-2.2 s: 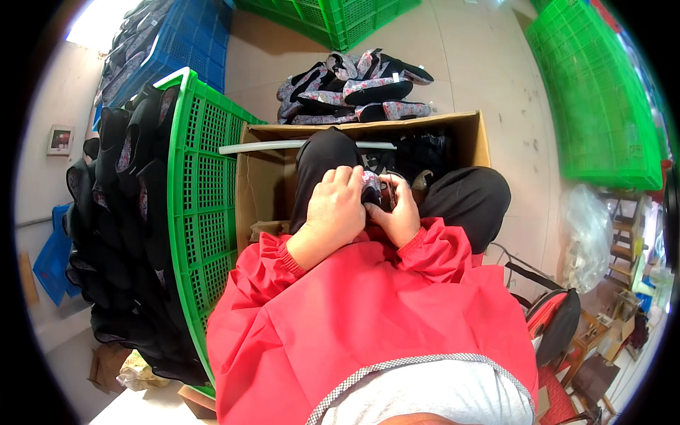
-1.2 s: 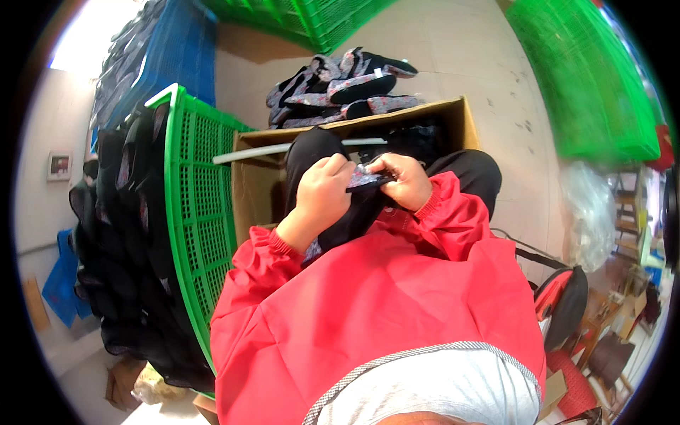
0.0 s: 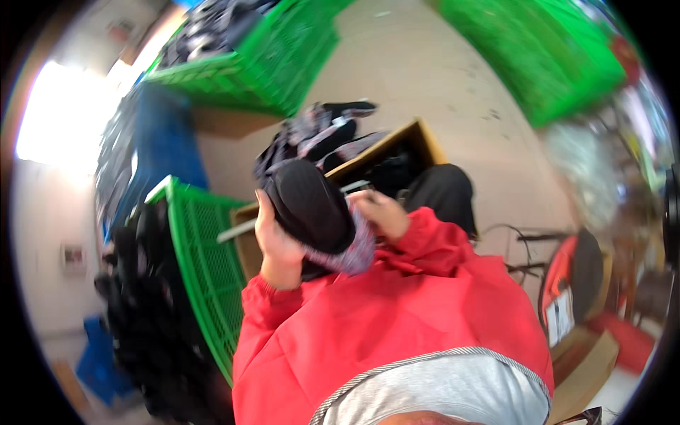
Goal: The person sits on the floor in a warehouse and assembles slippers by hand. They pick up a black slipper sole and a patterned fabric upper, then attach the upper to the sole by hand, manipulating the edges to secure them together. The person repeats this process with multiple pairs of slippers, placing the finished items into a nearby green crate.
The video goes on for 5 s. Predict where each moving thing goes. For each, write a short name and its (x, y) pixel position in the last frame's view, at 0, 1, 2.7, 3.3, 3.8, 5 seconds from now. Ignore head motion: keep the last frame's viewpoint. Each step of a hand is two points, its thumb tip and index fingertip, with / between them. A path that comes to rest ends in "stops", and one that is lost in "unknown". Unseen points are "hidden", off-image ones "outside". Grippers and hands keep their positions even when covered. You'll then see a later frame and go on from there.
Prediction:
black slipper with floral lining: (317, 216) (317, 249) (331, 268) (335, 248) (336, 241) (372, 172)
small metal thread snips: (369, 194) (376, 221) (364, 244) (387, 218) (373, 207) (440, 154)
left hand: (255, 197)/(287, 177) (277, 251)/(271, 248) (353, 233)/(349, 232) (321, 212)/(320, 206) (334, 255)/(324, 238) (381, 190)/(369, 173)
right hand: (354, 207)/(344, 204) (359, 242)/(359, 229) (369, 246)/(367, 245) (369, 229)/(363, 226) (369, 208)/(370, 211) (419, 160)/(415, 153)

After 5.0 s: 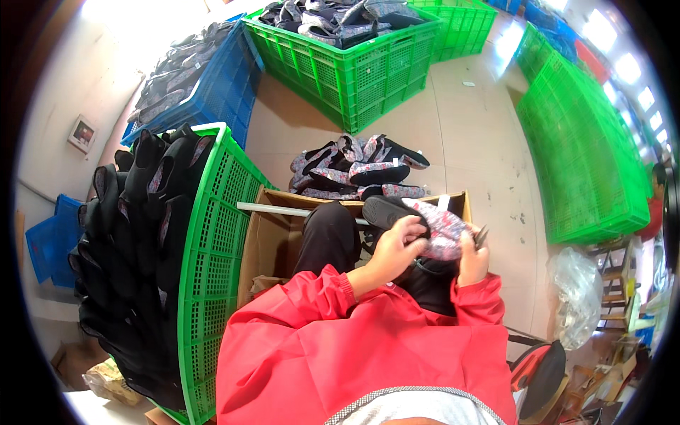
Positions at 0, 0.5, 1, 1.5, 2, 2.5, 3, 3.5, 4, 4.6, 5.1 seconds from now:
black slipper with floral lining: (420, 223) (378, 271) (343, 250) (336, 252) (330, 256) (329, 253) (327, 260) (333, 238) (321, 241) (259, 273) (129, 372)
small metal thread snips: (480, 237) (407, 276) (378, 251) (353, 229) (348, 235) (339, 243) (347, 243) (356, 236) (337, 239) (299, 253) (263, 282)
left hand: (420, 242)/(417, 223) (372, 254)/(366, 257) (332, 237)/(322, 238) (332, 269)/(315, 260) (330, 273)/(316, 271) (318, 265)/(314, 260) (312, 269)/(312, 253) (322, 238)/(318, 230) (304, 232)/(302, 231) (221, 272)/(215, 263) (112, 392)/(112, 394)
right hand: (461, 233)/(460, 225) (382, 276)/(387, 262) (341, 245)/(348, 243) (337, 235)/(339, 232) (330, 239)/(335, 239) (329, 248)/(333, 242) (341, 250)/(346, 241) (346, 247)/(350, 242) (331, 250)/(334, 244) (295, 268)/(286, 260) (261, 296)/(250, 287)

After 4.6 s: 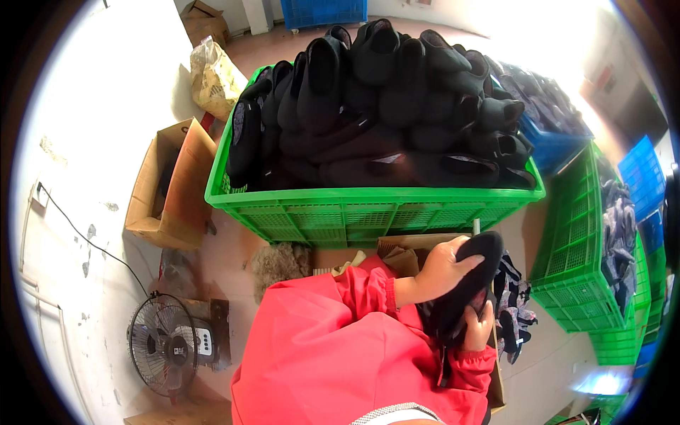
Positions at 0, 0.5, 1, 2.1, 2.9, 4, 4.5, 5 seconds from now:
black slipper with floral lining: (467, 285) (304, 125) (301, 167) hidden hidden hidden hidden hidden
black slipper with floral lining: hidden hidden hidden hidden hidden (532, 274) (505, 276) (531, 288)
small metal thread snips: (482, 311) (456, 288) (450, 290) (450, 287) (439, 277) (453, 314) (464, 322) (475, 330)
left hand: (480, 259)/(478, 245) (261, 92)/(250, 89) (285, 174)/(282, 140) (424, 74)/(423, 66) (468, 100)/(461, 83) (533, 234)/(547, 231) (491, 277)/(496, 280) (498, 270)/(513, 268)
right hand: (466, 309)/(472, 300) (442, 289)/(442, 272) (435, 293)/(433, 283) (437, 288)/(432, 281) (427, 279)/(421, 273) (447, 317)/(440, 305) (452, 331)/(446, 316) (467, 331)/(465, 318)

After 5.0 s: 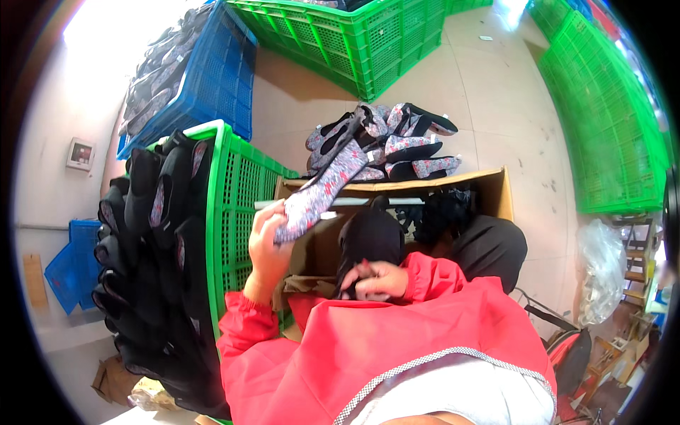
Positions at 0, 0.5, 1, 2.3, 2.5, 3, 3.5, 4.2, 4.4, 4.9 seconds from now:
black slipper with floral lining: (322, 186) (369, 294) (384, 295) (378, 289) stops
small metal thread snips: (364, 271) (424, 257) (420, 265) (416, 272) (415, 272) (418, 262) (410, 265) (411, 262) (411, 262) (420, 261)
left hand: (293, 233)/(287, 220) (333, 346)/(333, 340) (393, 286)/(399, 269) (412, 251)/(409, 254) (412, 250)/(409, 253) (413, 250)/(410, 253) (414, 248)/(411, 252) (415, 248)/(412, 252) (416, 247)/(413, 252) (399, 235)/(397, 230)
right hand: (361, 286)/(345, 286) (410, 262)/(409, 252) (402, 272)/(403, 258) (421, 272)/(415, 275) (420, 271)/(414, 275) (422, 263)/(415, 269) (413, 264)/(409, 268) (412, 262)/(412, 267) (412, 261)/(414, 267) (424, 260)/(420, 269)

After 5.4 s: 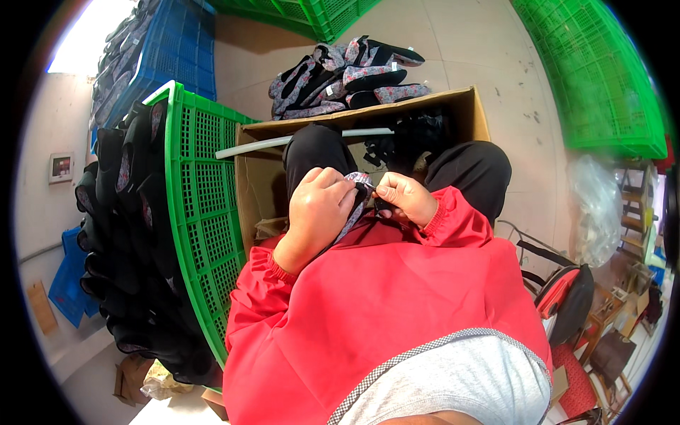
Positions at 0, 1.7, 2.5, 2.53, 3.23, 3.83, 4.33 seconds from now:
black slipper with floral lining: (351, 207) (333, 208) (331, 206) (330, 204) (342, 213) (342, 213) (333, 217)
small metal thread snips: (370, 187) (359, 201) (354, 200) (354, 199) (390, 203) (399, 181) (396, 187)
left hand: (352, 191)/(351, 187) (345, 209)/(344, 208) (345, 208)/(343, 208) (345, 208)/(343, 208) (363, 160)/(369, 134) (363, 155)/(327, 108) (318, 171)/(318, 144)
right hand: (378, 186)/(379, 197) (364, 198)/(372, 209) (359, 198)/(367, 206) (358, 197)/(367, 205) (395, 205)/(385, 204) (392, 192)/(387, 190) (380, 201)/(381, 189)

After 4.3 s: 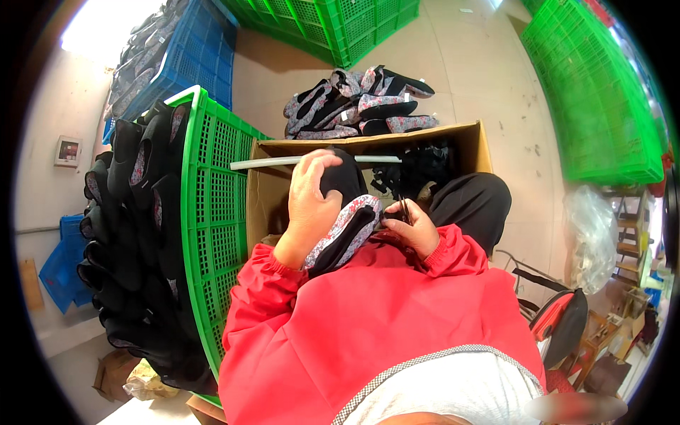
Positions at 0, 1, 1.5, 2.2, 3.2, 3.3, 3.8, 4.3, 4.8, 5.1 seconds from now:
black slipper with floral lining: (345, 234) (359, 228) (360, 220) (364, 217) (374, 218) (364, 222) (365, 248) (319, 224) (317, 187) (337, 177)
small metal thread snips: (404, 210) (394, 205) hidden hidden hidden hidden (383, 194) (387, 199) (393, 193) (407, 189)
left hand: (334, 190)/(337, 164) (359, 204)/(366, 194) (346, 206)/(353, 196) (357, 206)/(358, 194) (362, 187)/(368, 164) (351, 194)/(353, 180) (357, 233)/(380, 231) (265, 203)/(295, 180) (263, 178)/(280, 163) (268, 186)/(260, 178)
right hand: (388, 223)/(389, 212) (383, 210)/(379, 202) (369, 220)/(373, 210) (381, 204)/(385, 197) (394, 175)/(391, 165) (381, 182)/(378, 175) (378, 216)/(368, 211) (384, 209)/(368, 202) (378, 206)/(371, 196) (391, 200)/(386, 190)

